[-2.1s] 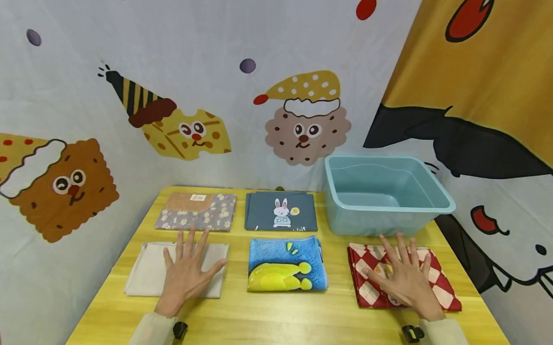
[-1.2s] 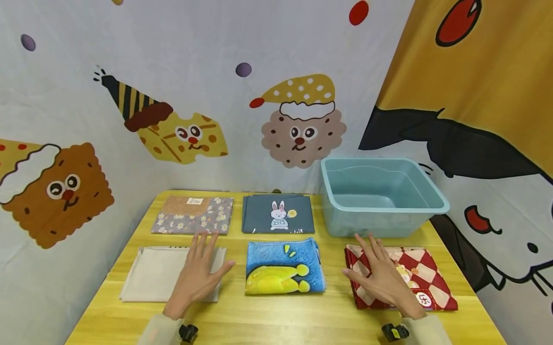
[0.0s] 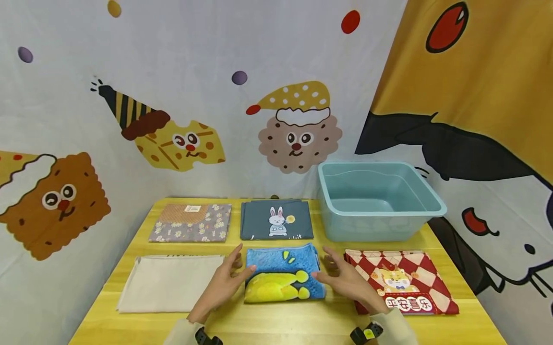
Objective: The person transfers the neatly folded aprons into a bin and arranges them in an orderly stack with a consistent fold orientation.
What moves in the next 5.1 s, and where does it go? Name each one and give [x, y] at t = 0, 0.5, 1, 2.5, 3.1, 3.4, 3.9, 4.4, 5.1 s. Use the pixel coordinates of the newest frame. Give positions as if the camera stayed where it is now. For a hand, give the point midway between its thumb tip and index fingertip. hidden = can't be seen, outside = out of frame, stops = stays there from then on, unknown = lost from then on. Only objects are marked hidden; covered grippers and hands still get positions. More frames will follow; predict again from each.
folded blue and yellow apron: [284, 274] [284, 274] [283, 272] [282, 271] [283, 269] [285, 268] [288, 262] [293, 256] [309, 240]
left hand: [249, 255] [253, 262] [253, 267] [250, 265] [252, 266] [255, 265] [256, 257] [258, 250] [268, 231]
right hand: [320, 260] [316, 265] [318, 267] [312, 277] [316, 268] [319, 266] [325, 257] [333, 251] [350, 235]

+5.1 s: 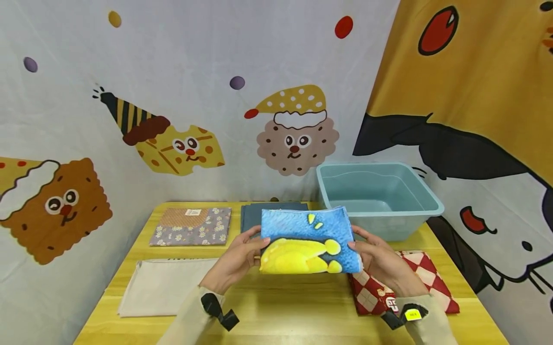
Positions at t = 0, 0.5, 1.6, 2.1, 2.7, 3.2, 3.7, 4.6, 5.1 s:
folded blue and yellow apron: [308, 241] [324, 224] [358, 191] [372, 184] [379, 180] [375, 190] [359, 207] stops
left hand: [267, 232] [283, 215] [320, 183] [335, 176] [346, 175] [342, 172] [339, 163] [338, 186] [336, 208]
right hand: [349, 235] [364, 219] [400, 187] [410, 176] [416, 175] [417, 174] [417, 174] [405, 187] [404, 203]

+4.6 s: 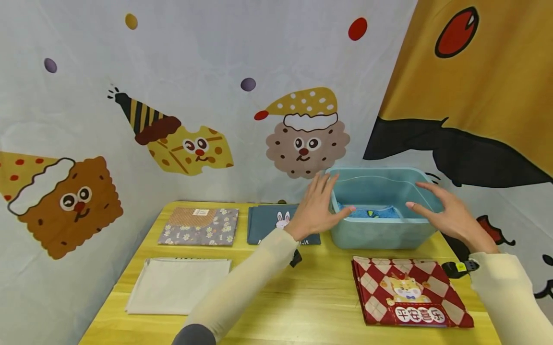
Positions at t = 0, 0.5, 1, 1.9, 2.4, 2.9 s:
left hand: [348, 191] [345, 213] [341, 231] [350, 254] [356, 261] [362, 271]
right hand: [418, 193] [417, 210] [424, 224] [448, 244] [448, 266] [444, 280]

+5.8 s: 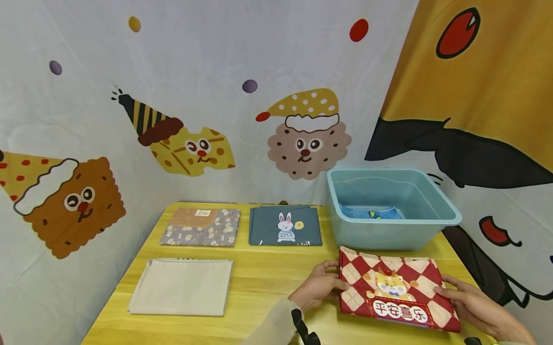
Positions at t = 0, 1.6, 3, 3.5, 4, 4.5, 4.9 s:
folded red diamond-pattern apron: [397, 287] [397, 268] [399, 214] [399, 199] [397, 192] [395, 190] [373, 212]
left hand: [349, 277] [342, 255] [348, 200] [350, 187] [351, 181] [350, 180] [343, 170]
right hand: [443, 282] [454, 260] [448, 203] unknown

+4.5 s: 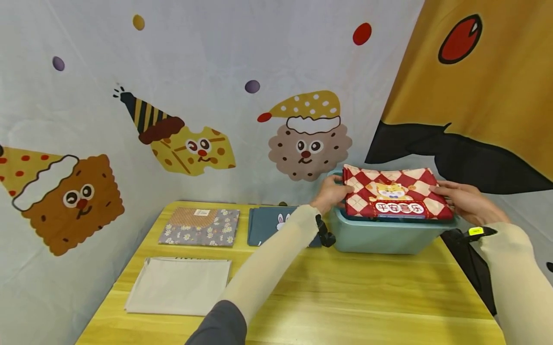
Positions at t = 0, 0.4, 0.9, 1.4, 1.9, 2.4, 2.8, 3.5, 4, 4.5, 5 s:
folded red diamond-pattern apron: [395, 193] [373, 214] stops
left hand: [349, 182] [344, 172] [341, 178] [330, 190] [317, 200] [296, 206] [282, 210] [268, 215] [270, 224] [271, 230] [269, 235]

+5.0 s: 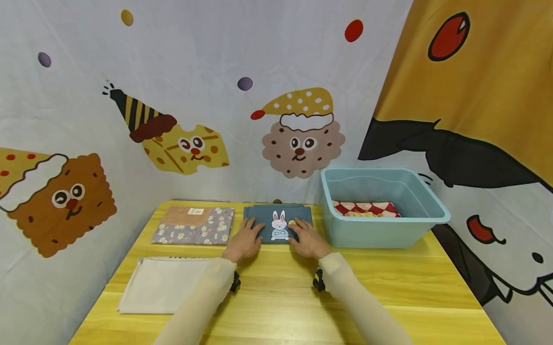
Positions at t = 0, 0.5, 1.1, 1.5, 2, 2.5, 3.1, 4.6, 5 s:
folded dark blue rabbit apron: [278, 225] [278, 226] [278, 232] [278, 236] [278, 243] [279, 248] [279, 254] stops
left hand: [264, 231] [265, 234] [265, 240] [265, 245] [264, 253] [264, 258] [264, 264] [252, 251] [251, 254]

